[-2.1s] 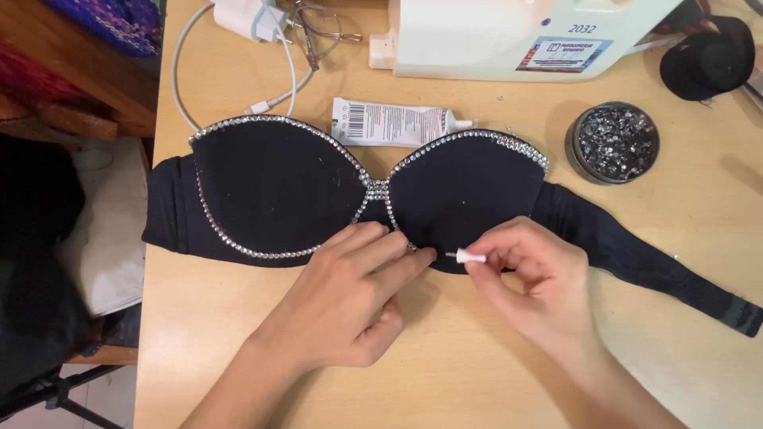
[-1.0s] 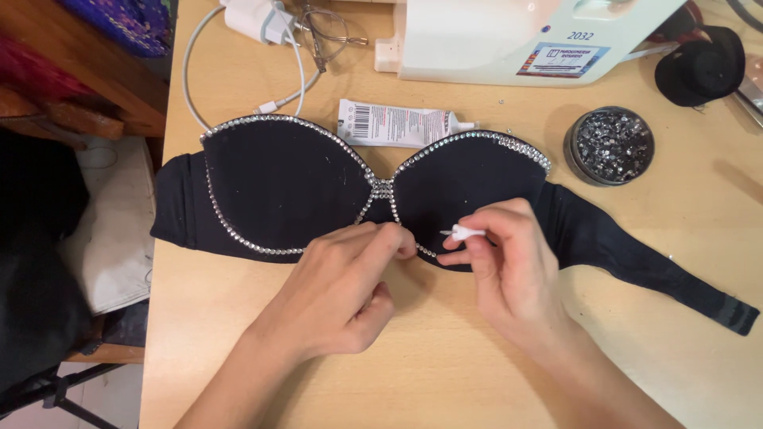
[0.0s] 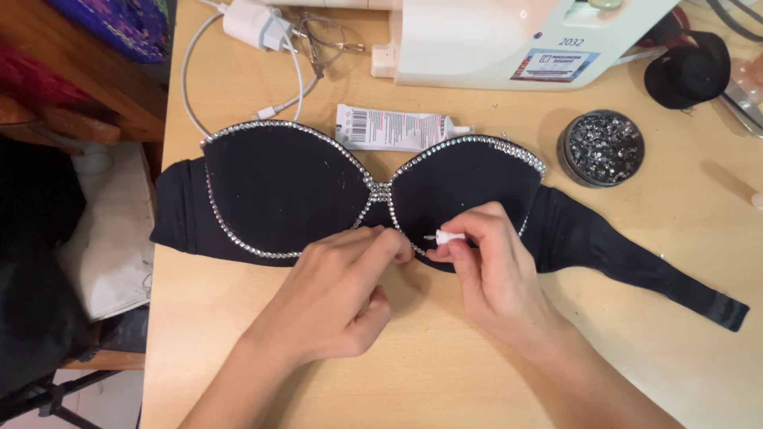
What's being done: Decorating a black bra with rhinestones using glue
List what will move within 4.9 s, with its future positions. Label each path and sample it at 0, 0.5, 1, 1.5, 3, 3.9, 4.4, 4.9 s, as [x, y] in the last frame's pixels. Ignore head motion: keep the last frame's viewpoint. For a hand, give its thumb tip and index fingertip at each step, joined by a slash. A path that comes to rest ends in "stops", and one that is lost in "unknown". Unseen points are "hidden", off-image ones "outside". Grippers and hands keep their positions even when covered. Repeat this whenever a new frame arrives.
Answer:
small white applicator cap with metal pin: [446, 237] [446, 239] [463, 227] [512, 83] [479, 114] stops
white glue tube: [396, 129] [396, 129] [396, 129] [396, 129] [399, 94] [400, 92] [402, 97] [400, 98]
left hand: [367, 299]/[398, 264] [363, 297]/[396, 262] [368, 304]/[399, 267] [391, 225]/[397, 206] [440, 122]/[432, 111] [439, 122]/[434, 113] [434, 123]/[433, 125] [428, 129]/[434, 127]
right hand: [458, 245]/[451, 231] [458, 251]/[452, 232] [479, 232]/[471, 221] [523, 89]/[524, 84] [491, 120]/[487, 104] [493, 115]/[489, 100] [494, 126]/[489, 112] [495, 125]/[492, 113]

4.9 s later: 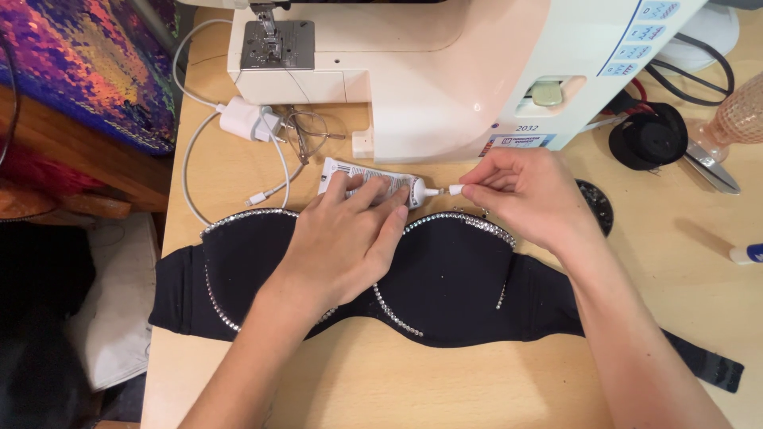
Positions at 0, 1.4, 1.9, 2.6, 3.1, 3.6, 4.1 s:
small white applicator cap with metal pin: [455, 189] [463, 182] [469, 170] [530, 203] [514, 223] [495, 232] [493, 232]
white glue tube: [373, 184] [373, 185] [373, 189] [376, 197] [384, 197] stops
left hand: [399, 212]/[409, 202] [402, 213]/[408, 205] [386, 204]/[382, 194] [425, 284]/[402, 152] [465, 269]/[438, 176] [409, 210]/[397, 207] [407, 198]/[391, 198]
right hand: [466, 197]/[463, 186] [473, 190]/[471, 175] [480, 154]/[476, 175] [539, 208]/[543, 207] [516, 230]/[523, 228] [498, 238]/[503, 240] [498, 238]/[503, 236]

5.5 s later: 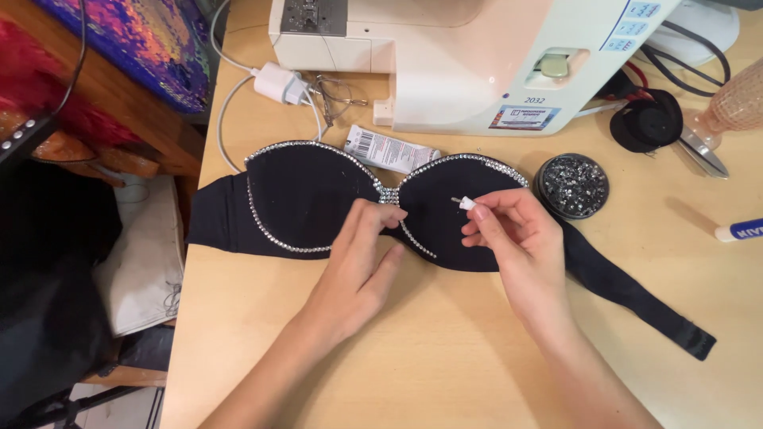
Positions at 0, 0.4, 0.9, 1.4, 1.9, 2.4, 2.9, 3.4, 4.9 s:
small white applicator cap with metal pin: [466, 204] [451, 223] [443, 233] [441, 233] [444, 236] [445, 239] [446, 240] [443, 235] [449, 233]
tiny silver rhinestone: [453, 199] [434, 219] [428, 232] [429, 231] [431, 232] [432, 236] [431, 237] [430, 234] [430, 229]
left hand: [394, 250]/[405, 215] [403, 240]/[403, 197] [403, 243]/[407, 201] [409, 240]/[410, 203] [407, 241]/[411, 204] [408, 242]/[413, 206] [409, 243]/[412, 207] [408, 242]/[412, 206] [404, 238]/[411, 206]
right hand: [478, 210]/[477, 206] [457, 234]/[461, 222] [451, 241]/[452, 234] [453, 237]/[450, 230] [457, 232]/[452, 239] [459, 230]/[454, 249] [459, 221]/[451, 256] [455, 219]/[452, 254] [463, 222]/[456, 243]

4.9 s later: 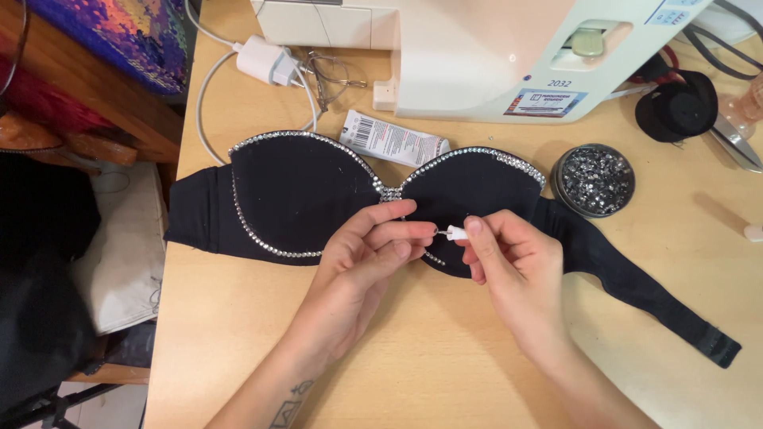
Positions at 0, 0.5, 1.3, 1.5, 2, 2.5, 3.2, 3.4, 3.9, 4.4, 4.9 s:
small white applicator cap with metal pin: [455, 234] [462, 236] [474, 261] [475, 261] [471, 261] [459, 263] [468, 271] [499, 225] [470, 233] [460, 231] [467, 229]
tiny silver rhinestone: [435, 231] [440, 234] [456, 265] [456, 264] [453, 264] [449, 265] hidden hidden hidden hidden hidden
left hand: [407, 244]/[414, 205] [409, 245]/[412, 206] [379, 284]/[419, 239] [386, 284]/[423, 243] [392, 283]/[432, 245] [385, 294]/[431, 250] [413, 311]/[451, 243] [417, 309]/[444, 239] [403, 304]/[429, 240] [410, 310]/[440, 256] [408, 312]/[437, 263]
right hand: [472, 222]/[464, 245] [478, 224]/[474, 251] [478, 252]/[493, 274] [480, 253]/[496, 274] [476, 254]/[490, 271] [464, 255]/[482, 272] [474, 253]/[490, 283] [514, 226]/[510, 230] [481, 242]/[488, 236] [471, 241]/[477, 233] [477, 239]/[484, 229]

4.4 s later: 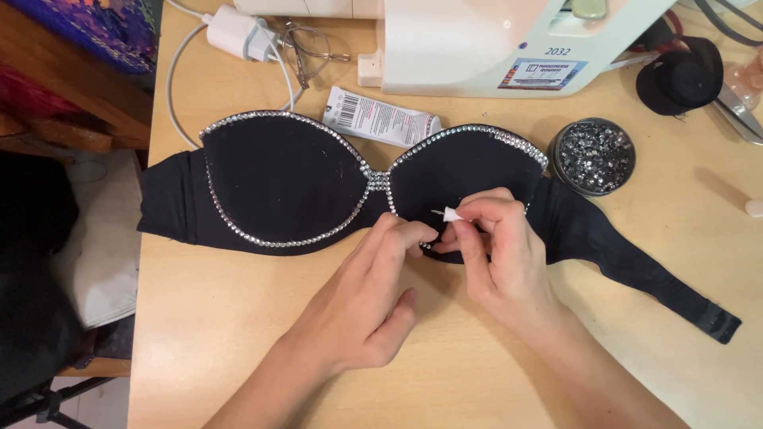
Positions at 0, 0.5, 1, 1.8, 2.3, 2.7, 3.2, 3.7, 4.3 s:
small white applicator cap with metal pin: [452, 214] [459, 212] [462, 210] [443, 234] [447, 230] [442, 234] [443, 234] [449, 230] [506, 118]
left hand: [400, 298]/[430, 242] [398, 301]/[427, 248] [391, 297]/[422, 245] [374, 294]/[408, 264] [371, 293]/[406, 263] [370, 295]/[407, 262] [370, 293]/[407, 263] [378, 292]/[412, 260] [393, 198]/[392, 155]
right hand: [463, 225]/[470, 215] [469, 221]/[477, 211] [469, 220]/[479, 207] [440, 245]/[447, 237] [445, 239]/[454, 235] [438, 246]/[447, 247] [441, 247]/[452, 252] [447, 240]/[455, 232] [507, 132]/[520, 108]

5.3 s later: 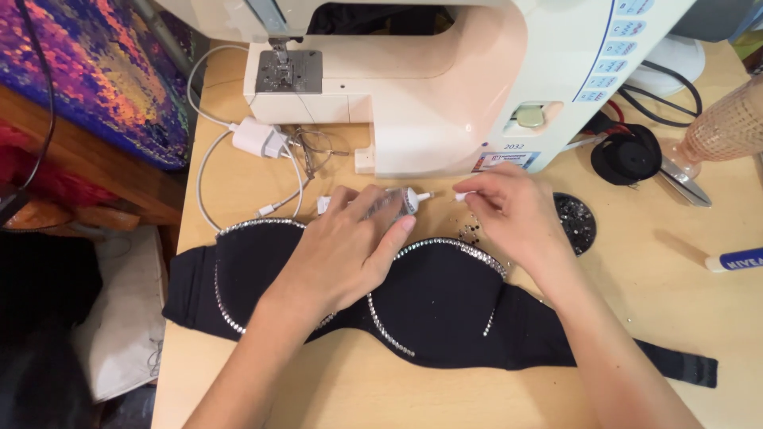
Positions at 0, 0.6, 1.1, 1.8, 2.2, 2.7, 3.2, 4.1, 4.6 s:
small white applicator cap with metal pin: [463, 195] [446, 193] [445, 195] [446, 194] [443, 195] [444, 196] [444, 193] [495, 220] [489, 222]
left hand: [410, 221]/[398, 218] [404, 230]/[403, 215] [406, 230]/[403, 210] [408, 231]/[401, 212] [407, 230]/[399, 212] [404, 232]/[400, 209] [404, 228]/[402, 217] [398, 203]/[397, 190] [397, 204]/[389, 188]
right hand: [470, 197]/[459, 186] [452, 194]/[452, 189] [451, 195]/[454, 189] [453, 195]/[460, 189] [449, 196]/[461, 187] [451, 193]/[467, 188] [453, 190]/[470, 187] [498, 221]/[500, 210] [493, 222]/[495, 212]

